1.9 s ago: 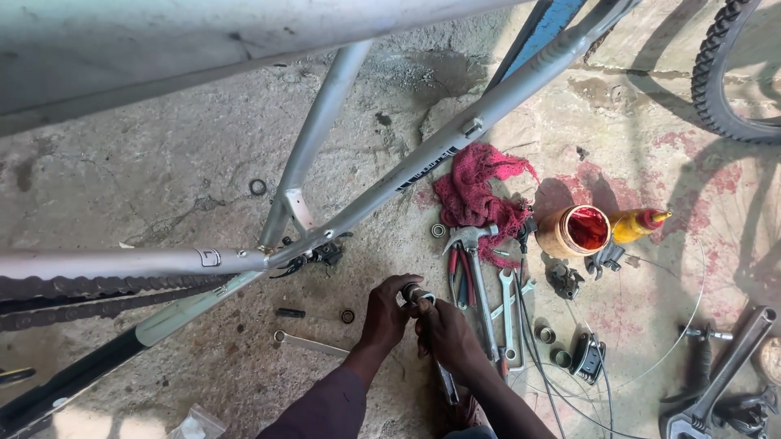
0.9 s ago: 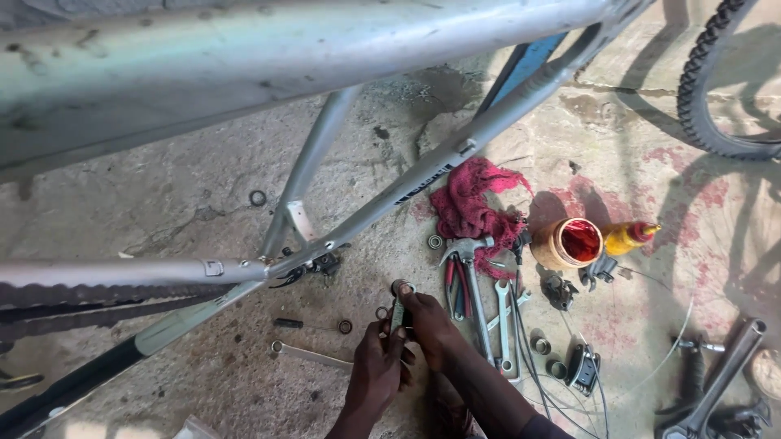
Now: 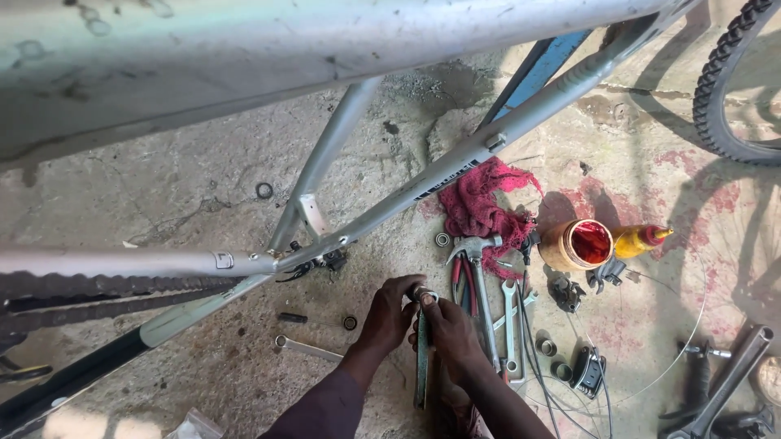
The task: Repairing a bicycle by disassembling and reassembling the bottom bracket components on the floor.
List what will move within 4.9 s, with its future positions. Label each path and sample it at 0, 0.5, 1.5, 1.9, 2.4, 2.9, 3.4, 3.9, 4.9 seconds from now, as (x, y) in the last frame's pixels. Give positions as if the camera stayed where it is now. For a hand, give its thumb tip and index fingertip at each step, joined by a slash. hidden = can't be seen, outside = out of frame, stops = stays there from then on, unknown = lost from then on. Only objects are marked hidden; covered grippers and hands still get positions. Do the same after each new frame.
silver socket wrench: (422, 348) (419, 348) (442, 343) (437, 344) (427, 343) (413, 320) (404, 311) stops
claw hammer: (481, 290) (481, 290) (481, 290) (481, 290) (481, 290) (481, 290) (486, 284) (491, 283) (500, 292)
left hand: (413, 307)/(422, 279) (415, 307)/(419, 281) (412, 308)/(417, 286) (417, 306)/(423, 273) (394, 325)/(422, 340) (413, 328)/(427, 336) (401, 319)/(416, 337) stops
right hand: (426, 295)/(418, 317) (427, 293)/(415, 320) (425, 295)/(429, 318) (423, 295)/(422, 320) (418, 287)/(421, 320) (426, 294)/(425, 319) (480, 300)/(497, 298) (490, 296)/(500, 300) (413, 303)/(412, 279)

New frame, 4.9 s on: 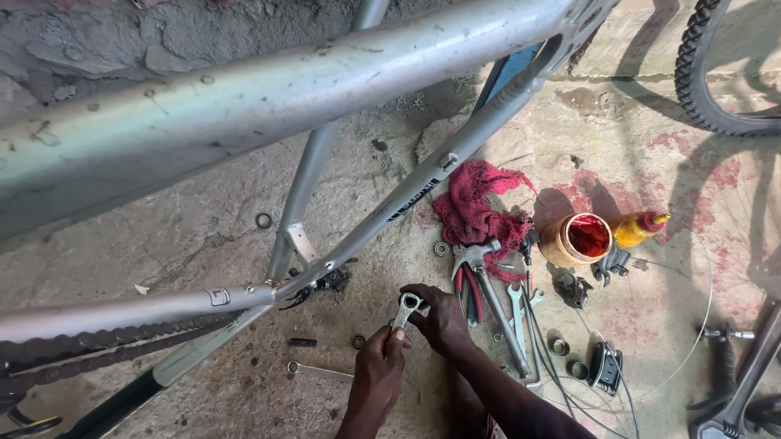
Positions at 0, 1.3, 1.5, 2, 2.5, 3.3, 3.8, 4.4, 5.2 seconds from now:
silver socket wrench: (399, 323) (397, 321) (399, 321) (399, 322) (396, 316) (388, 316) (391, 307) stops
claw hammer: (491, 296) (491, 296) (491, 296) (491, 296) (484, 278) (620, 232) (439, 310) (442, 318) (456, 292)
left hand: (397, 330)/(409, 349) (390, 328)/(404, 353) (392, 329)/(404, 355) (395, 331)/(401, 356) (390, 330)/(394, 352) (379, 332)/(386, 352) (380, 323)/(388, 336) (385, 327)/(393, 343) (389, 331)/(382, 336)
right hand: (407, 316)/(404, 292) (409, 319)/(405, 291) (410, 318)/(407, 289) (410, 321)/(408, 291) (485, 294)/(496, 295) (466, 336)/(456, 320) (455, 349)/(449, 352) (448, 341)/(446, 346) (461, 318)/(455, 325)

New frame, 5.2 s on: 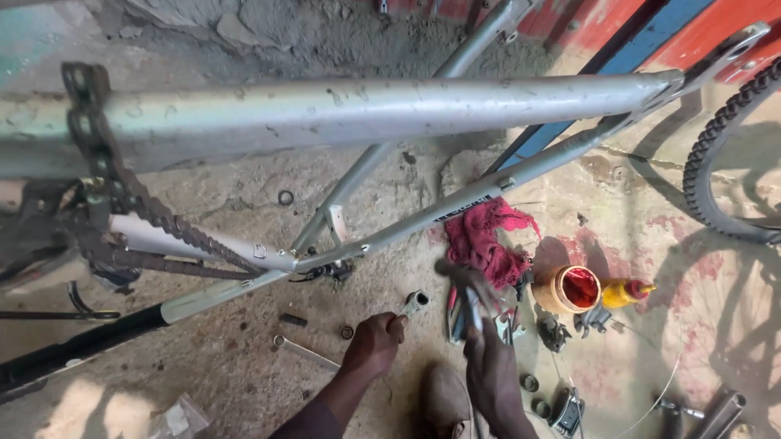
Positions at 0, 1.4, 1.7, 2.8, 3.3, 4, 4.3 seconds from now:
silver socket wrench: (408, 311) (455, 358) stops
claw hammer: (473, 307) (469, 379) stops
bottom bracket spindle: hidden (370, 312) (376, 316) (303, 376) outside outside outside
short black metal cylinder: (293, 320) (293, 320) (293, 320) hidden (278, 372) (300, 243) (293, 212)
left hand: (400, 332)/(392, 335) (360, 312)/(383, 299) (366, 320)/(392, 300) (313, 385)/(313, 375) outside unknown
right hand: (475, 332)/(466, 339) (451, 302)/(450, 295) (451, 299)/(450, 292) (337, 380)/(337, 375) outside outside outside

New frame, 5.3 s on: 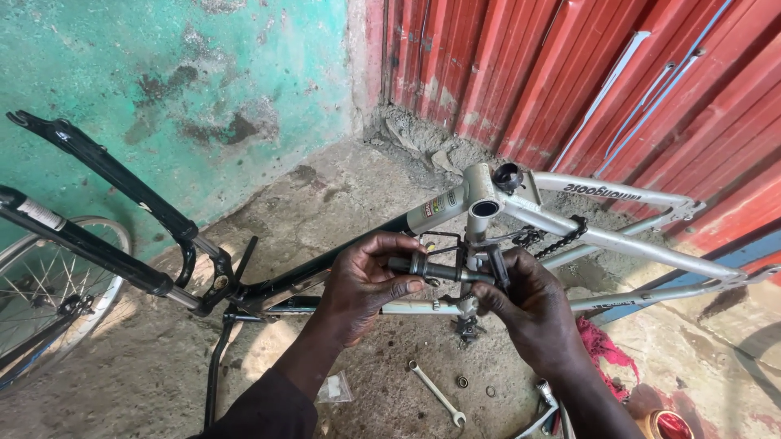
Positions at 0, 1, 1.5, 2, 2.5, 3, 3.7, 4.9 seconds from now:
bottom bracket spindle: (437, 271) (417, 273) (421, 270) (423, 271) (428, 275) (403, 307) hidden (410, 247)
short black metal cylinder: (499, 268) (458, 277) (445, 287) hidden hidden hidden hidden hidden
thin metal rod: hidden (449, 332) (438, 343) (424, 356) (419, 358) (428, 374) hidden hidden
left hand: (416, 290)/(411, 248) (428, 292)/(416, 247) (435, 289)/(414, 241) (443, 287)/(412, 254) (450, 295)/(420, 253) (414, 310)/(411, 304) (392, 426)/(390, 434) (392, 237)/(395, 229)
right hand: (480, 294)/(482, 278) (456, 295)/(453, 260) (443, 301)/(436, 269) (429, 314)/(418, 288) (428, 319)/(417, 295) (432, 334)/(428, 320) outside (443, 245)/(433, 260)

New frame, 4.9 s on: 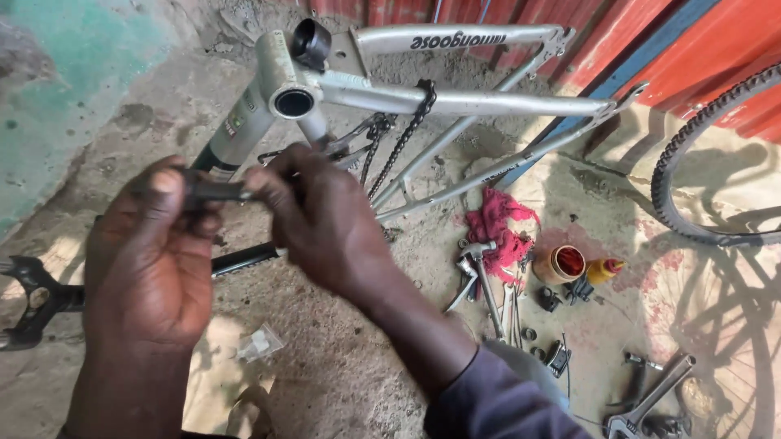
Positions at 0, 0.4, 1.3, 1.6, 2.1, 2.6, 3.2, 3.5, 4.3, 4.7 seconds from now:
bottom bracket spindle: (210, 191) (176, 192) (135, 221) (126, 216) (50, 213) (165, 208) (187, 203) (191, 210) (243, 205) (249, 215)
left hand: (167, 187)/(180, 171) (128, 153)/(149, 148) (139, 185)/(156, 180) (116, 187)/(156, 193) (23, 197)/(25, 197) (121, 190)/(153, 191) (153, 217)/(153, 185) (157, 215)/(162, 185) (212, 239)/(206, 191) (223, 249)/(216, 196)
right hand: (250, 176)/(265, 196) (220, 213)/(233, 202) (174, 261)/(168, 206) (163, 270)/(163, 227) (257, 151)/(253, 147) (207, 231)/(203, 206) (224, 218)/(223, 191) (236, 236)/(239, 192) (300, 222)/(297, 203) (313, 196)/(317, 231)

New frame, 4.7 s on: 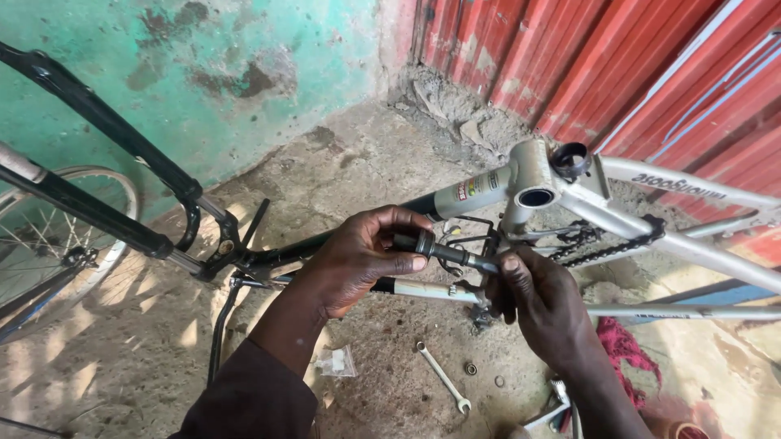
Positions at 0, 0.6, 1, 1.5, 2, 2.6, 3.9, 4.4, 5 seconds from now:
bottom bracket spindle: (445, 252) (481, 284) (517, 310) (510, 361) outside (554, 409) hidden outside (537, 411)
red rag: (622, 354) (622, 354) (622, 354) (622, 354) (622, 354) (622, 354) (705, 407) outside hidden
left hand: (418, 271)/(427, 229) (468, 306)/(470, 279) (513, 307)/(507, 326) (506, 368)/(504, 362) outside (555, 411)/(555, 409) (599, 427)/(609, 426) outside (536, 414)/(534, 410)
right hand: (507, 258)/(489, 287) (517, 265)/(513, 254) (569, 322)/(566, 305) (639, 368)/(626, 363) outside outside (626, 433)/(623, 407) outside outside

